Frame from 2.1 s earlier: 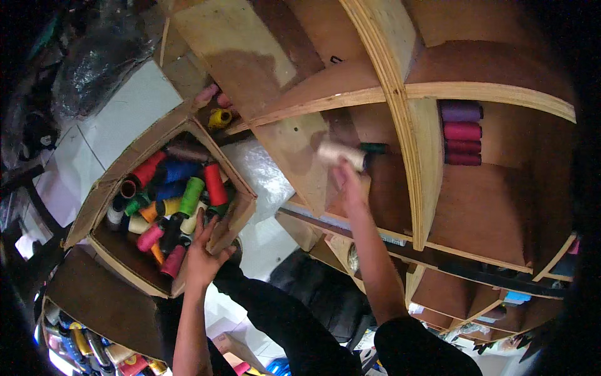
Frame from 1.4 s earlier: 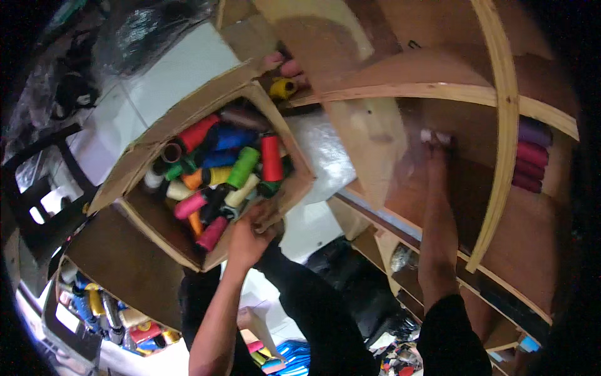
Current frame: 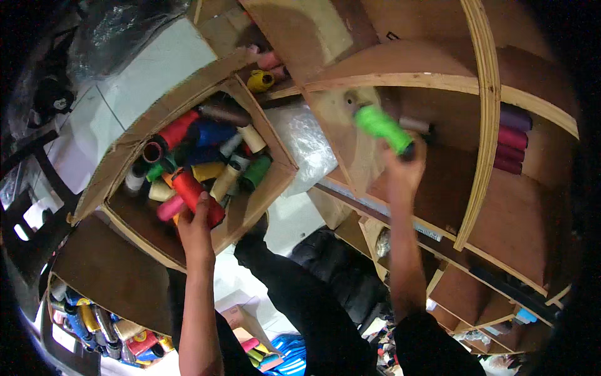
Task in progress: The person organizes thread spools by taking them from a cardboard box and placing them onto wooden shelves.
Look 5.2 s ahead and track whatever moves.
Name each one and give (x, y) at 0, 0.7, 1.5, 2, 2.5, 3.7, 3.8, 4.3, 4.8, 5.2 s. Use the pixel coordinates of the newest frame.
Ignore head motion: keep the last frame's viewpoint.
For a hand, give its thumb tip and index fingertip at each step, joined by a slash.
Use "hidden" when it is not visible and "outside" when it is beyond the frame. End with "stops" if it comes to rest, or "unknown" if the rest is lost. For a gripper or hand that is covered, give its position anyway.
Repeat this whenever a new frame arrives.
bright green thread spool: (383, 130) (411, 110) stops
red thread spool: (195, 196) (220, 196) (414, 98) stops
cream thread spool: (252, 138) (252, 138) (252, 138) (252, 138) (249, 136) (191, 213) (188, 213) (208, 205) (235, 209) (235, 214)
cream thread spool: (225, 181) (225, 181) (225, 181) (225, 181) (225, 181) (218, 188) (219, 189) (369, 136) (411, 83) (410, 84)
left hand: (201, 196)/(200, 195) (237, 206)/(220, 198) (269, 220)/(224, 177) (257, 221)/(239, 190) (256, 226)/(247, 210) (207, 216)/(206, 206) (204, 215)/(203, 206) (225, 213)/(224, 199) (248, 226)/(245, 206) (249, 227)/(243, 209)
right hand: (385, 144)/(400, 131) (411, 102)/(432, 101) (429, 98)/(432, 103) (425, 90)/(430, 86) (244, 157)/(259, 151) (236, 185)/(224, 166) (238, 186)/(228, 167) (385, 155)/(383, 144) (420, 86)/(432, 79) (421, 93)/(433, 93)

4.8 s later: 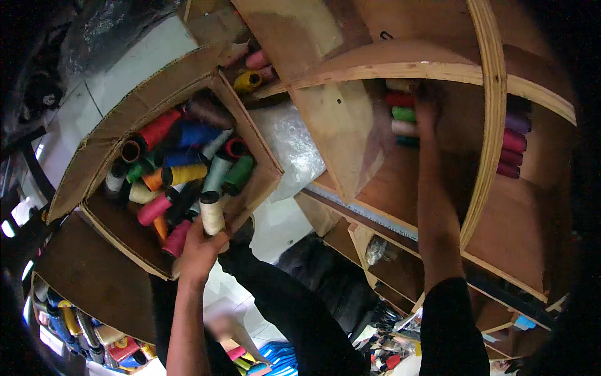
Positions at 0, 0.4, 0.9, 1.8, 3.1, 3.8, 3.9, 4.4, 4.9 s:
cream thread spool: (212, 215) (213, 221) (170, 339) outside (289, 353) (401, 97) (398, 78) hidden hidden
pink thread spool: (154, 210) (154, 210) (154, 210) (154, 210) (154, 210) (187, 248) (237, 274) (247, 224) (225, 228)
left hand: (227, 234)/(224, 212) (227, 235)/(222, 215) (190, 345)/(199, 307) outside (276, 349)/(277, 317) (194, 270)/(181, 249) (244, 295)/(234, 272) (250, 238)/(245, 216) (209, 238)/(240, 222)
right hand: (409, 89)/(422, 83) (411, 95)/(423, 96) (226, 289)/(216, 287) (269, 340)/(265, 328) (326, 322)/(313, 299) (416, 104)/(418, 101) (413, 85)/(417, 79) (411, 72)/(416, 64) (245, 232)/(230, 211)

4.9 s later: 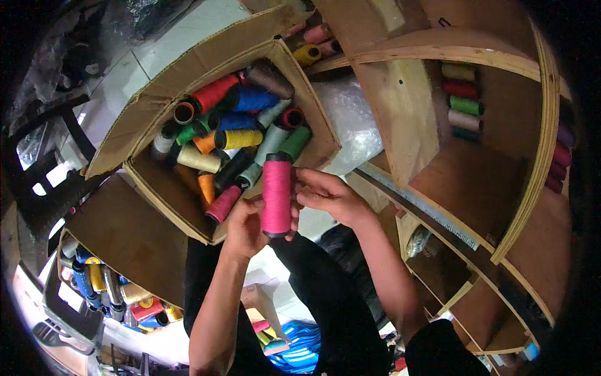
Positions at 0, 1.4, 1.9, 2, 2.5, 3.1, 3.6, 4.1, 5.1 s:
pink thread spool: (277, 196) (346, 158) (469, 78) (471, 71) hidden hidden hidden hidden hidden
pink thread spool: (224, 204) (223, 201) (345, 211) (341, 219) (314, 201) (409, 108) hidden hidden hidden
dark green thread spool: (295, 144) (295, 144) (295, 144) (295, 144) (295, 144) (295, 144) (295, 144) (293, 146) (233, 187)
left hand: (259, 204)/(293, 192) (233, 207)/(216, 195) (325, 227)/(335, 207) (319, 231)/(330, 212) (293, 219)/(304, 198) (302, 197)/(300, 172) (282, 191)/(282, 175) (245, 181)/(248, 176) (238, 178)/(239, 172)
right hand: (297, 202)/(283, 180) (363, 159)/(369, 146) (481, 86)/(479, 85) (467, 63)/(468, 63) (450, 44)/(454, 43) (417, 119)/(421, 111) (437, 47)/(441, 51) (289, 142)/(301, 145) (269, 136)/(283, 112)

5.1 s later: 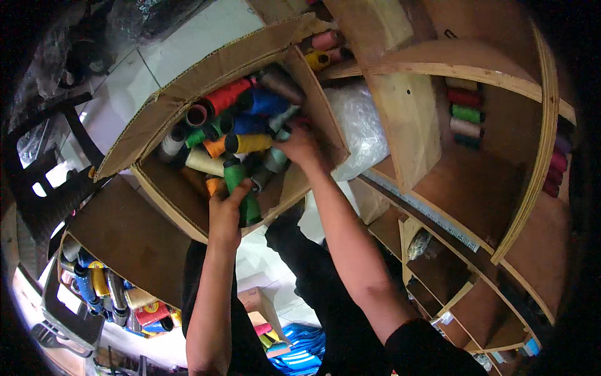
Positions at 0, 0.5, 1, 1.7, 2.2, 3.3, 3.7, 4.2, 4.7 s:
dark green thread spool: (241, 193) (239, 192) (260, 191) (262, 195) (259, 196) (426, 69) (421, 70) hidden hidden
grey-green thread spool: (276, 156) (272, 160) (433, 70) (422, 65) (431, 64) hidden hidden hidden hidden
red thread spool: (300, 123) (300, 123) (300, 123) (300, 123) (300, 123) (300, 123) (300, 123) (272, 151) (243, 182)
left hand: (247, 184)/(246, 178) (246, 182)/(243, 178) (267, 183)/(261, 175) (267, 186)/(263, 178) (263, 183)/(258, 176) (288, 185)/(279, 163) (267, 191)/(272, 189) (265, 187)/(270, 181) (252, 175)/(247, 172)
right hand: (274, 142)/(286, 118) (271, 170)/(284, 141) (437, 58)/(457, 43) (429, 50)/(446, 41) (407, 56)/(430, 51) (406, 63)/(421, 72) (401, 79)/(411, 83) (286, 136)/(296, 128) (290, 109)/(299, 82)

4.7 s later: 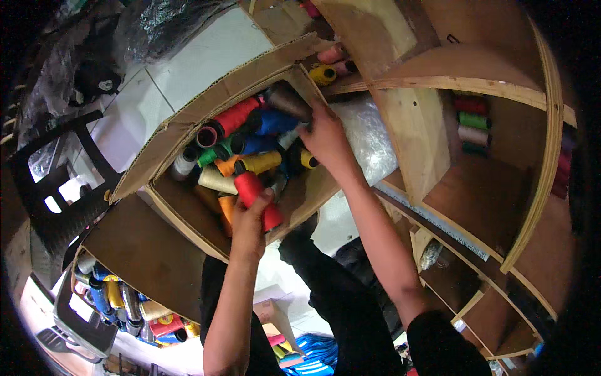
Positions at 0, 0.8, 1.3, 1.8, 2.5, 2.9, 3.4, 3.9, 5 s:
red thread spool: (257, 198) (261, 189) (266, 192) (275, 195) (315, 209) (410, 110) (412, 97) stops
brown thread spool: (289, 102) (241, 203) (243, 206) (255, 208) (289, 215) (285, 211) (279, 209) (293, 204) (462, 88)
royal blue thread spool: (275, 123) (267, 127) (394, 164) (427, 90) (447, 93) stops
left hand: (266, 192)/(261, 189) (254, 204)/(249, 184) (248, 206)/(253, 187) (258, 209)/(258, 188) (292, 230)/(290, 199) (291, 220)/(290, 184) (288, 218)/(285, 182) (305, 218)/(296, 187) (335, 229)/(307, 180)
right hand: (302, 126)/(310, 98) (281, 144)/(280, 114) (414, 156)/(384, 151) (440, 83)/(430, 78) (304, 223)/(314, 203) (420, 112)/(404, 109) (401, 100)/(419, 95) (380, 119)/(391, 114) (463, 85)/(459, 76)

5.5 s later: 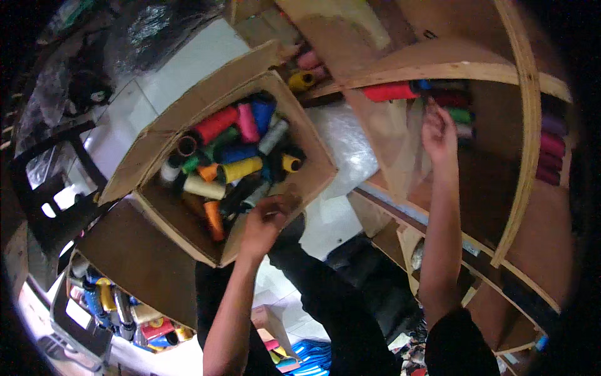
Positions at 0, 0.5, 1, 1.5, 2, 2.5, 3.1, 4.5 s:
navy blue thread spool: (238, 153) (226, 154) (231, 242) (232, 232) (230, 223) (229, 231) (265, 253) (274, 229)
yellow thread spool: (240, 169) (230, 172) (249, 261) (247, 219) (244, 208) (268, 216) (303, 225) (295, 216)
large pink thread spool: (248, 122) (248, 122) (248, 122) (248, 122) (248, 120) (242, 215) (300, 232) (420, 153)
pale blue thread spool: (273, 136) (273, 136) (273, 136) (278, 129) (262, 123) (274, 222) (456, 122) (448, 94)
left hand: (281, 215)/(280, 201) (229, 199)/(234, 200) (213, 202)/(250, 192) (232, 219)/(236, 179) (225, 205)/(229, 177) (230, 218)/(239, 186) (267, 235)/(285, 177) (287, 222)/(278, 177)
right hand: (445, 113)/(436, 105) (238, 175)/(230, 139) (266, 259)/(222, 256) (264, 134)/(283, 122) (250, 140)/(270, 127) (255, 245)/(270, 217) (449, 122)/(453, 118) (407, 159)/(413, 147)

